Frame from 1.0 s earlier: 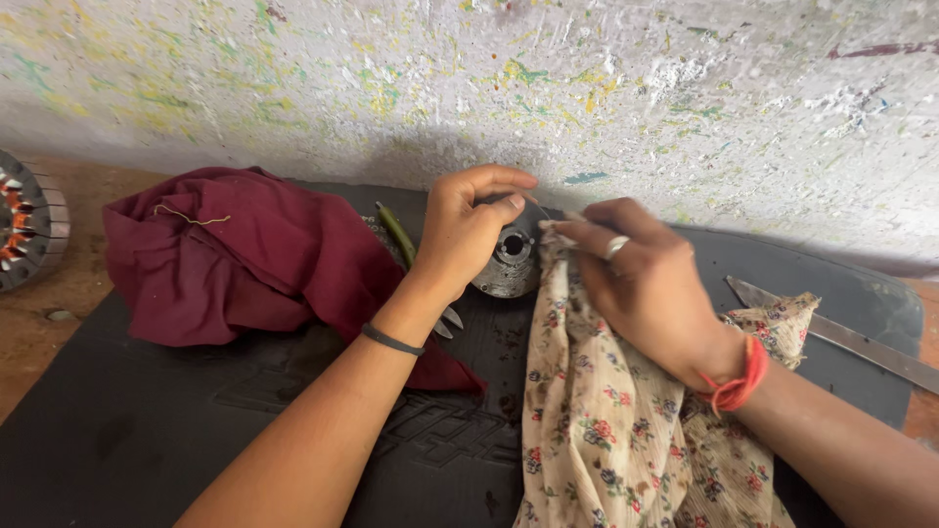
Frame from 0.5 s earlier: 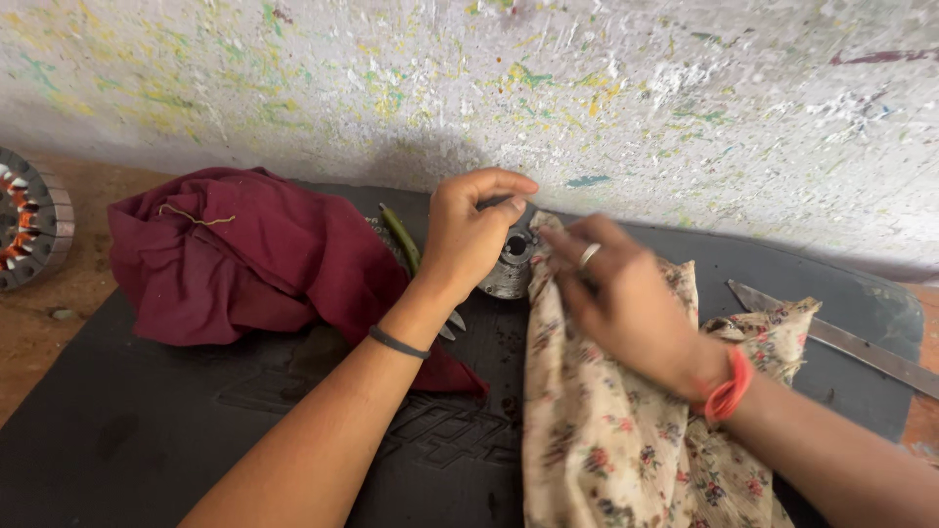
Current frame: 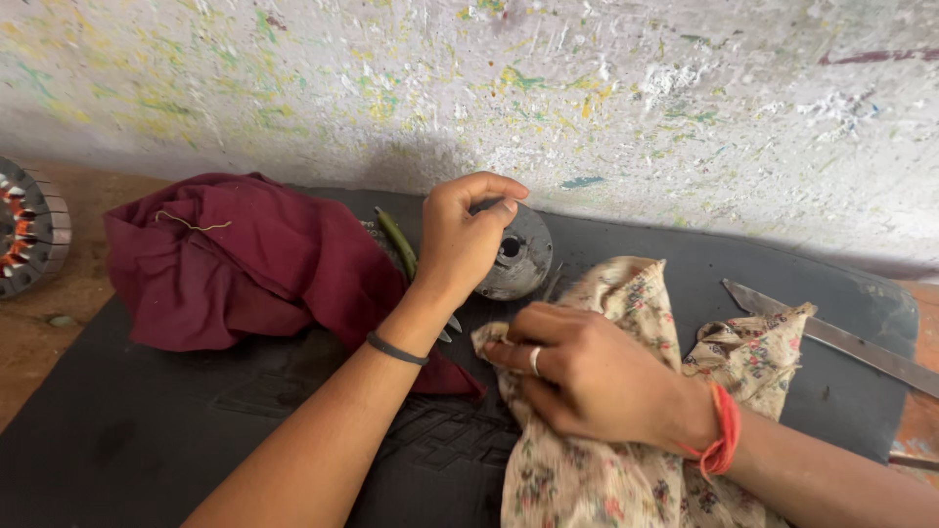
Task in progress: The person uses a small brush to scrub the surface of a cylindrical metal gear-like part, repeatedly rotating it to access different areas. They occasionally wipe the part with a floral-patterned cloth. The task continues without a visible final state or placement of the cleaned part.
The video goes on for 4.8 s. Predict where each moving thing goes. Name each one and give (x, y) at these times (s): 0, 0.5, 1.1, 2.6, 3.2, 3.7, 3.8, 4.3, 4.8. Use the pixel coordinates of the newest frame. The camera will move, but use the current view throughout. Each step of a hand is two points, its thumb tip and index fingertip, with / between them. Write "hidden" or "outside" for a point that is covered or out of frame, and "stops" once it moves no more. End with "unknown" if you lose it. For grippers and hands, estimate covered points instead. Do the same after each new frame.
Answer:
floral-patterned cloth: (594, 440) (537, 409) (497, 454) (467, 437) (502, 453) stops
yellow-handled screwdriver: hidden hidden hidden (529, 355) (537, 370) (615, 248) (611, 253) (627, 289) (624, 288)
left hand: (510, 205)/(524, 194) (499, 208)/(511, 193) (501, 206)/(515, 199) (501, 202)/(508, 197) (528, 214)/(510, 199) (528, 304)/(522, 204) (531, 290)/(527, 204) (539, 296)/(539, 210) (539, 289)/(541, 219)
right hand: (527, 375)/(495, 355) outside/(504, 506) (567, 425)/(510, 383) (565, 497)/(533, 487) (543, 381)/(540, 367) (615, 254)/(625, 239) (584, 264)/(598, 250) (580, 279)/(591, 268) (560, 281)/(573, 273)

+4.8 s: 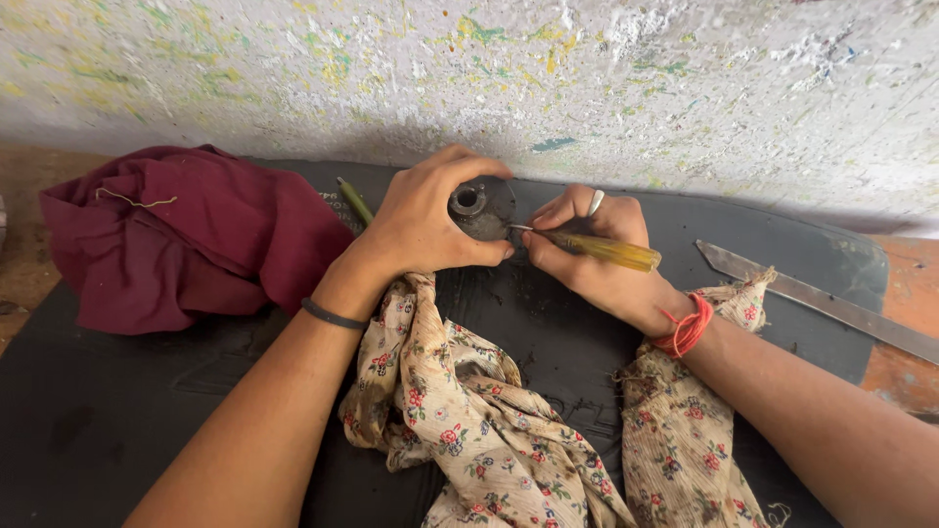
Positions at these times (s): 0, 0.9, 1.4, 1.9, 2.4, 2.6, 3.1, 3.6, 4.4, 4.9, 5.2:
yellow-handled screwdriver: (590, 245) (594, 269) (577, 276) (586, 264) (578, 267) (581, 257) (582, 271) stops

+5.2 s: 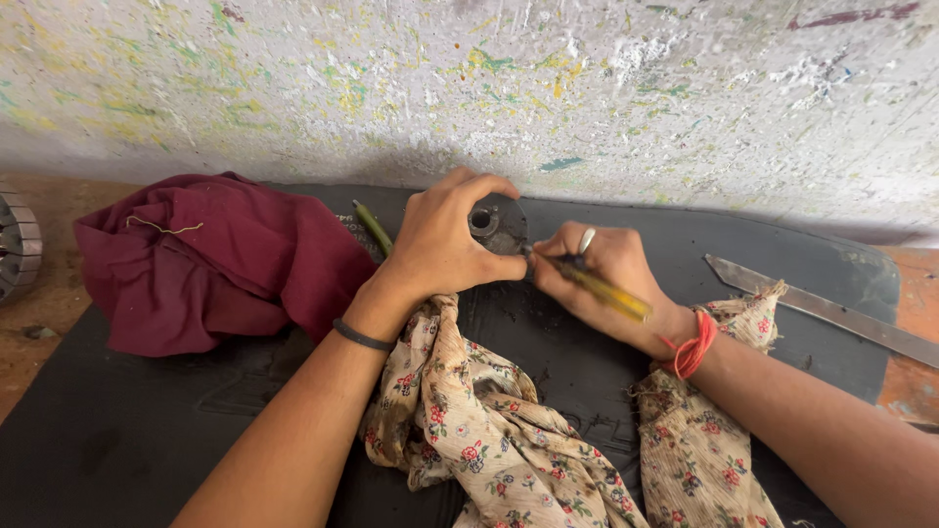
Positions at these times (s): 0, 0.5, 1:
yellow-handled screwdriver: (590, 283) (592, 288) (595, 263)

